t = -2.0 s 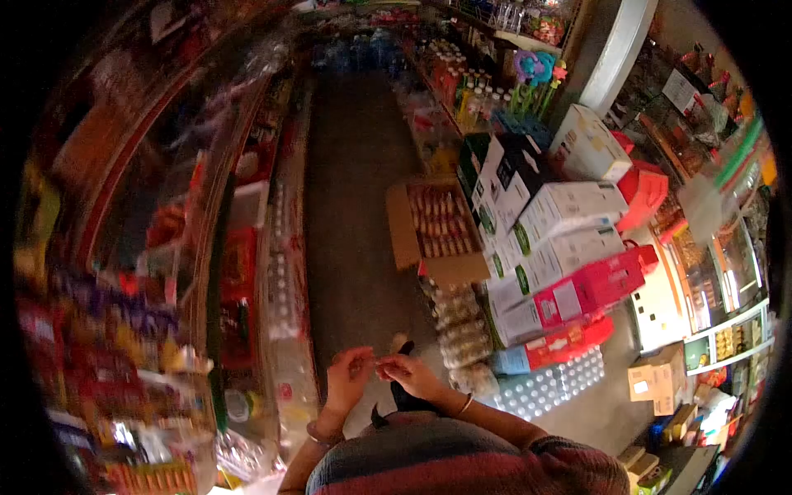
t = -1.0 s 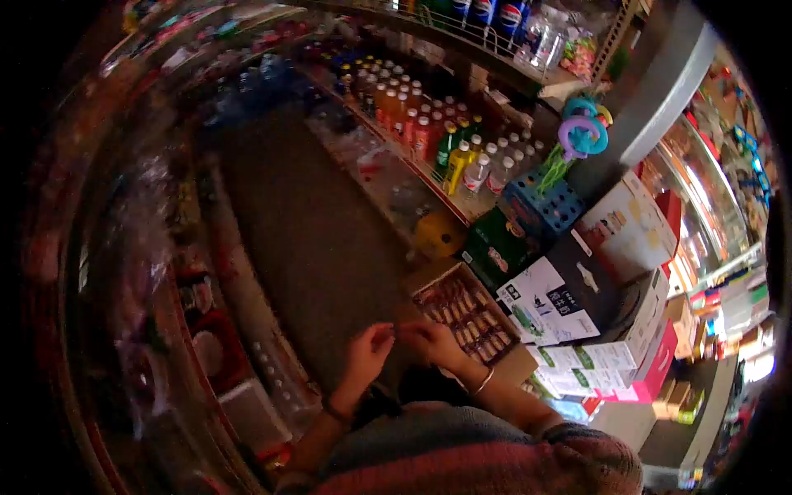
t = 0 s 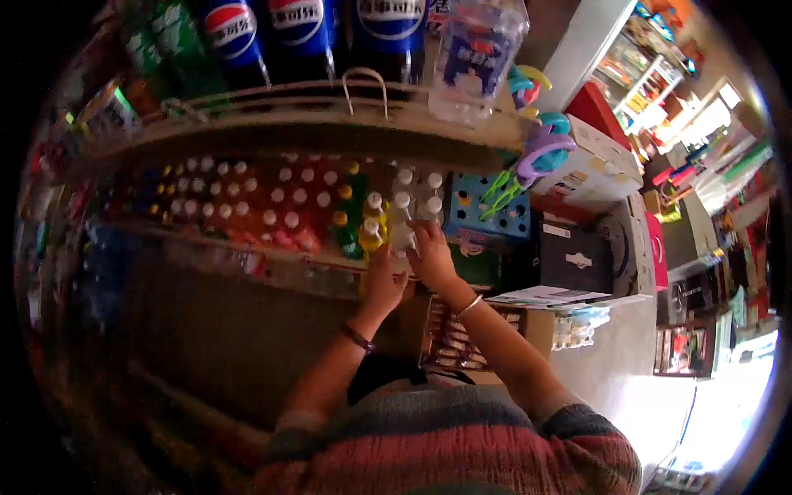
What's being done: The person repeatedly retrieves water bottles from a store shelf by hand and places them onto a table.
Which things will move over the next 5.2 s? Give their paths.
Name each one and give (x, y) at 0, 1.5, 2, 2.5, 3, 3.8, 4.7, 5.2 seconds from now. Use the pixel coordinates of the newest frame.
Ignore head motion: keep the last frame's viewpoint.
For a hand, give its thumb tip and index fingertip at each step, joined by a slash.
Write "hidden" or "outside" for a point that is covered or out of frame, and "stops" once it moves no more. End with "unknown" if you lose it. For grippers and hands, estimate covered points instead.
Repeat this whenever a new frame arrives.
clear water bottle with red label and white cap: (401, 247) (543, 439) (602, 437) (660, 401) (692, 384) (717, 350) (727, 345) (731, 342)
left hand: (403, 270)/(390, 244) (539, 460)/(549, 442) (597, 446)/(601, 434) (655, 406)/(656, 398) (687, 390)/(688, 382) (715, 353)/(716, 349) (730, 342)/(732, 340) (730, 344)/(731, 343)
right hand: (411, 246)/(411, 226) (565, 455)/(579, 446) (619, 448)/(629, 441) (676, 404)/(681, 402) (702, 389)/(706, 386) (720, 352)/(722, 353) (729, 354)/(731, 356) (726, 346)/(729, 348)

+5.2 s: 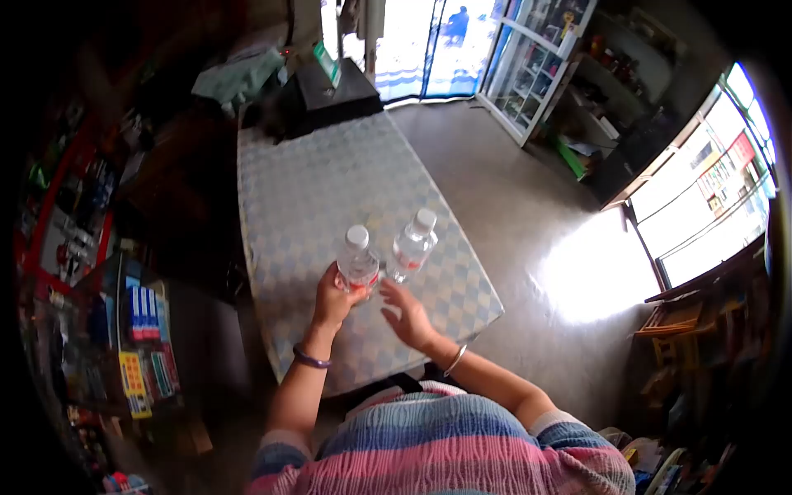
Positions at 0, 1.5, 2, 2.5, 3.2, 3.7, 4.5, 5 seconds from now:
left hand: (370, 290)/(357, 260) (437, 382)/(438, 355) outside outside unknown
right hand: (383, 311)/(385, 281) (480, 403)/(482, 385) outside outside unknown

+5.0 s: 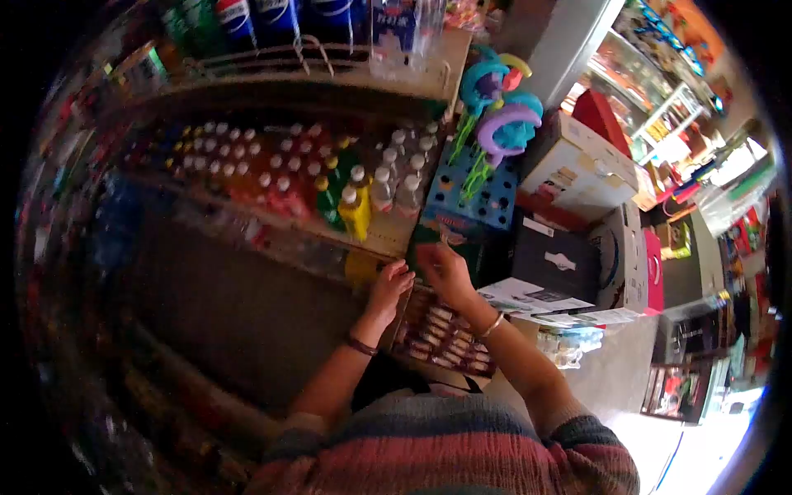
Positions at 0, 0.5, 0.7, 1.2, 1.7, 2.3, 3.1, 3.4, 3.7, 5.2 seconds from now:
clear water bottle with red label and white cap: (408, 196) (399, 196) (398, 203) (398, 247) (483, 401) (582, 471) (662, 433) (677, 428) (691, 425) (727, 387)
left hand: (407, 273)/(404, 261) (396, 205)/(403, 203) (389, 208)/(401, 209) (388, 236)/(404, 243) (475, 367)/(492, 376) (570, 456)/(564, 456) (659, 421)/(651, 427) (670, 420)/(662, 422) (682, 422)/(679, 421) (717, 391)/(720, 387)
right hand: (424, 264)/(419, 248) (399, 206)/(406, 184) (399, 216)/(404, 195) (398, 258)/(400, 236) (495, 421)/(511, 408) (588, 485)/(614, 479) (662, 430)/(667, 431) (679, 430)/(683, 430) (691, 425)/(693, 426) (722, 393)/(725, 393)

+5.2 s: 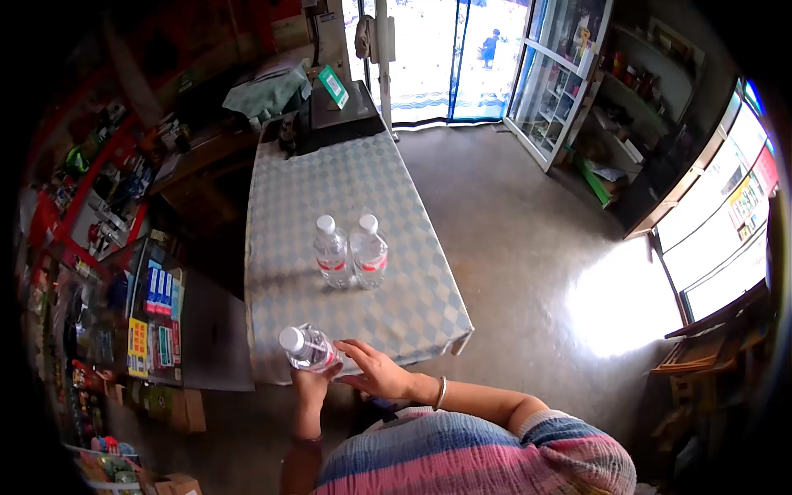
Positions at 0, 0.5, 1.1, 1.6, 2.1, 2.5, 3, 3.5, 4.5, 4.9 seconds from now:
clear water bottle with red label and white cap: (311, 350) (284, 263) (292, 242) stops
clear water bottle with red label and white cap: (368, 252) (368, 252) (368, 252) (371, 249) (386, 253) (397, 260) (385, 238) (369, 240) stops
left hand: (342, 366)/(321, 345) (308, 288)/(299, 273) (317, 274)/(306, 254) (323, 299)/(291, 279) (391, 317)/(353, 278) (404, 317)/(365, 277) (391, 317)/(367, 286) (379, 301)/(361, 271) (381, 333)/(385, 305) (380, 324)/(389, 306)
right hand: (345, 380)/(336, 341) (301, 316)/(304, 278) (357, 316)/(354, 306) (367, 277)/(371, 237) (379, 257)/(384, 249) (390, 252)/(392, 251) (375, 259)/(395, 229) (360, 262)/(376, 234) (409, 382)/(417, 373) (444, 469)/(452, 463)

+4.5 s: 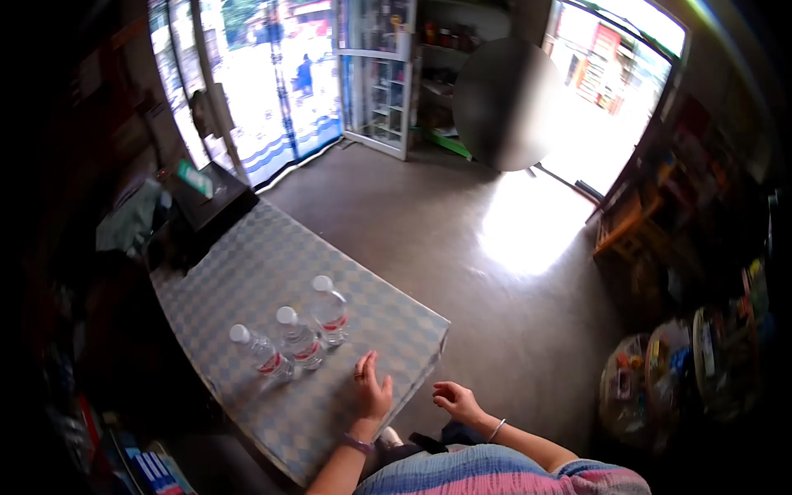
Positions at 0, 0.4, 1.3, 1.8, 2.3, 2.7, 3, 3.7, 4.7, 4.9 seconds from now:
left hand: (386, 378)/(373, 354) (375, 372)/(372, 352) (665, 409)/(664, 407) (688, 466)/(687, 469) unknown
right hand: (436, 398)/(435, 386) (516, 435)/(516, 426) (667, 457)/(665, 453) (669, 492)/(668, 490) unknown

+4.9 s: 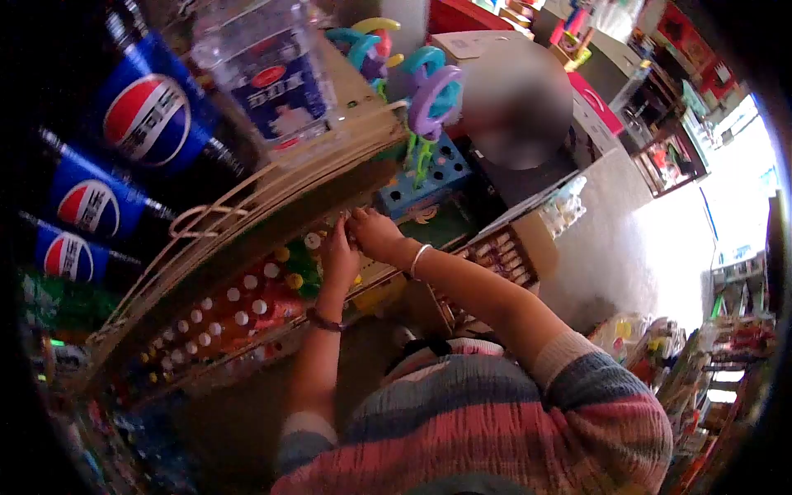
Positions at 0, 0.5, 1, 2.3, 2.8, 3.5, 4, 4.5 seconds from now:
clear water bottle with red label and white cap: (350, 230) (420, 256) (607, 300) (697, 202) (712, 179) (711, 140) (712, 128) (709, 125)
left hand: (353, 238)/(342, 211) (417, 273)/(404, 232) (570, 323)/(563, 291) (680, 217)/(676, 207) (701, 186)/(696, 182) (704, 150)/(702, 146) (709, 135)/(707, 131) (705, 131)/(705, 128)
right hand: (358, 241)/(352, 226) (421, 265)/(416, 244) (592, 303)/(594, 282) (689, 207)/(693, 203) (707, 182)/(709, 178) (705, 146)/(708, 146) (706, 134)/(709, 134) (702, 129)/(707, 132)

